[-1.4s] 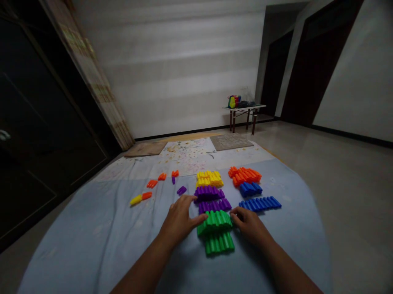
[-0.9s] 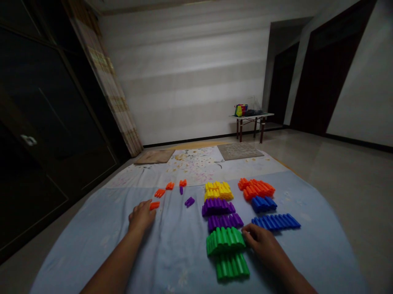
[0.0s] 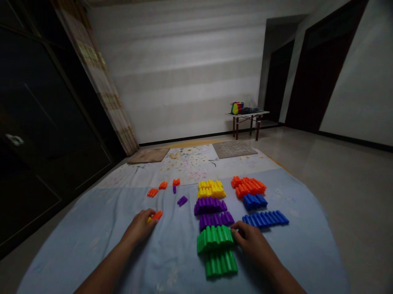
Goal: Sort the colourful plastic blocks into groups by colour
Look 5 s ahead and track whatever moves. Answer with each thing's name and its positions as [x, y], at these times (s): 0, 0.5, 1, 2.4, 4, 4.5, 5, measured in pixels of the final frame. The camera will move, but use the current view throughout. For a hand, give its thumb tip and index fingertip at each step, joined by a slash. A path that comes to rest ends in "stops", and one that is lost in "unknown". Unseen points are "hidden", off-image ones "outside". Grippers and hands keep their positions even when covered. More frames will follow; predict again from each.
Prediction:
yellow plastic block: [150, 219] [162, 227] [166, 212] [191, 186] hidden hidden hidden
orange plastic block: [158, 216] [169, 216] stops
orange plastic block: [163, 185] [163, 185] [163, 185] [163, 185] [163, 185] [166, 189] [169, 193]
left hand: [157, 219]/[157, 214] [161, 216]/[160, 216] [167, 215]/[164, 213] [191, 192]/[188, 183] [163, 185]/[158, 182] [180, 178]/[172, 182] [180, 185]/[176, 186]
right hand: [234, 231]/[230, 234] [235, 226]/[231, 229] [234, 227]/[231, 230] [237, 224]/[232, 228] unknown

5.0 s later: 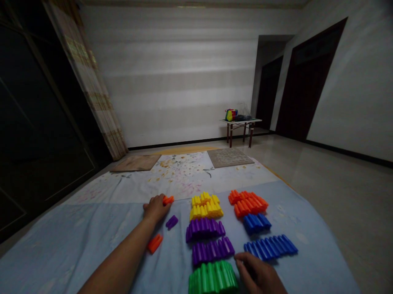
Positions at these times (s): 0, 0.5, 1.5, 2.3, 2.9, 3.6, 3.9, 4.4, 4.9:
orange plastic block: [156, 213] [160, 222] [160, 239] [203, 197] [241, 182] [243, 184] [248, 194] [246, 193] [244, 196]
orange plastic block: [168, 200] [170, 224] [159, 223] stops
left hand: [170, 202]/[166, 202] [165, 229]/[164, 217] [176, 268]/[171, 251] [202, 205]/[195, 190] [245, 187]/[238, 181] [247, 189]/[240, 182] [253, 200]/[247, 192] [245, 200]/[243, 199] [246, 204]/[242, 194]
right hand: [237, 261]/[232, 265] [238, 263]/[233, 266] [241, 260]/[234, 261] [257, 265]/[249, 267] [252, 265]/[244, 261] [254, 263]/[247, 262] [254, 264]/[247, 262] [257, 264]/[250, 262] [258, 265]/[249, 263]

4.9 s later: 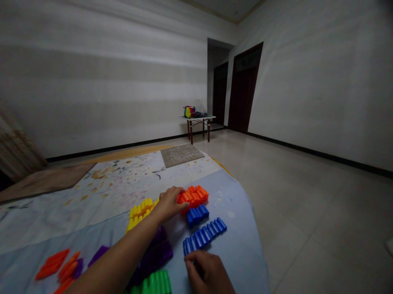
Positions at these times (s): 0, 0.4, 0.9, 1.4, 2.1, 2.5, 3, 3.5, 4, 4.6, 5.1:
wide orange plastic block: [52, 265] [52, 265] [52, 265] [52, 265] [52, 265] [52, 269] [50, 273] [47, 278] stops
orange plastic block: [69, 267] [69, 267] [69, 267] [69, 267] [69, 267] [69, 267] [72, 266] outside outside [198, 187] [201, 190]
left hand: [187, 204]/[185, 193] [189, 205]/[188, 194] [193, 198]/[191, 187] [193, 202]/[189, 188] [62, 262]/[72, 248] [53, 279]/[69, 252] [73, 275]/[82, 258] [100, 289]/[94, 288] outside/[99, 289] [199, 195]/[200, 183] [201, 196]/[199, 188]
right hand: [191, 265]/[184, 266] [191, 264]/[184, 265] [189, 264]/[184, 266] [190, 263]/[185, 266] [189, 274]/[186, 271] [189, 274]/[186, 268] [189, 274]/[186, 270] [189, 269]/[184, 271] [190, 268]/[184, 271] [189, 267]/[183, 269] [187, 266]/[182, 266]

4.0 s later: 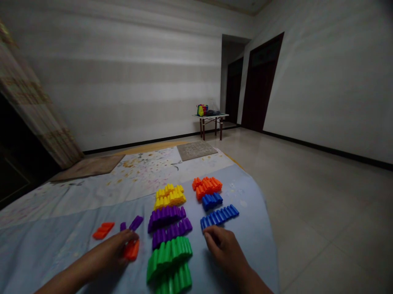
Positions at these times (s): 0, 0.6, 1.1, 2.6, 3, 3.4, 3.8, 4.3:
orange plastic block: [132, 253] [132, 253] [132, 253] [132, 253] [132, 253] [132, 253] [79, 271] [119, 260]
orange plastic block: [131, 244] [213, 176] [215, 179] hidden hidden hidden hidden hidden
left hand: [128, 260]/[138, 244] [214, 182]/[214, 173] [216, 184]/[213, 178] [91, 248]/[98, 241] [90, 246]/[95, 243] [91, 249]/[98, 242] [114, 251]/[114, 239] [101, 250]/[106, 250]
right hand: [207, 236]/[202, 238] [206, 236]/[201, 237] [204, 236]/[200, 236] [226, 188]/[222, 177] [225, 189]/[220, 180] [211, 204]/[206, 197] [188, 230]/[180, 227] [134, 259]/[126, 252]

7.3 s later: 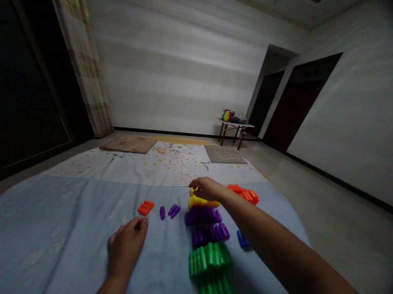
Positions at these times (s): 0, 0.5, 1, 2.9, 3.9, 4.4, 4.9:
wide orange plastic block: [146, 207] [143, 209] [159, 188] hidden hidden hidden hidden
left hand: [145, 221]/[145, 223] [132, 219]/[136, 215] [137, 219]/[139, 214] [139, 218]/[138, 216] [139, 219]/[141, 215] [146, 220]/[149, 214] [174, 212]/[170, 206]
right hand: [196, 193]/[190, 188] [143, 220]/[141, 213] [161, 196]/[157, 188] [230, 183]/[228, 178] [218, 276]/[204, 246] [239, 235]/[233, 233] [240, 239]/[234, 238]

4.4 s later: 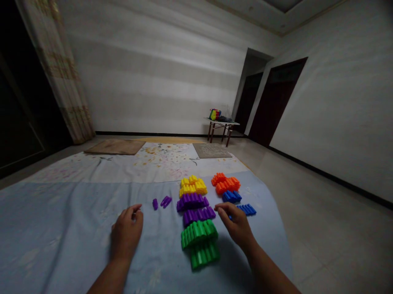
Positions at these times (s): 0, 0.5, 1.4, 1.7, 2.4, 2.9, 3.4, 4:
double purple plastic block: [166, 202] [166, 201] [163, 211] [161, 214] [185, 194] [186, 197] hidden hidden
left hand: [139, 212]/[141, 208] [165, 202]/[161, 198] [171, 208]/[163, 208] [164, 218]/[164, 207] [190, 198]/[187, 191] [187, 191]/[181, 185] [160, 206]/[156, 197] [159, 211]/[156, 204]

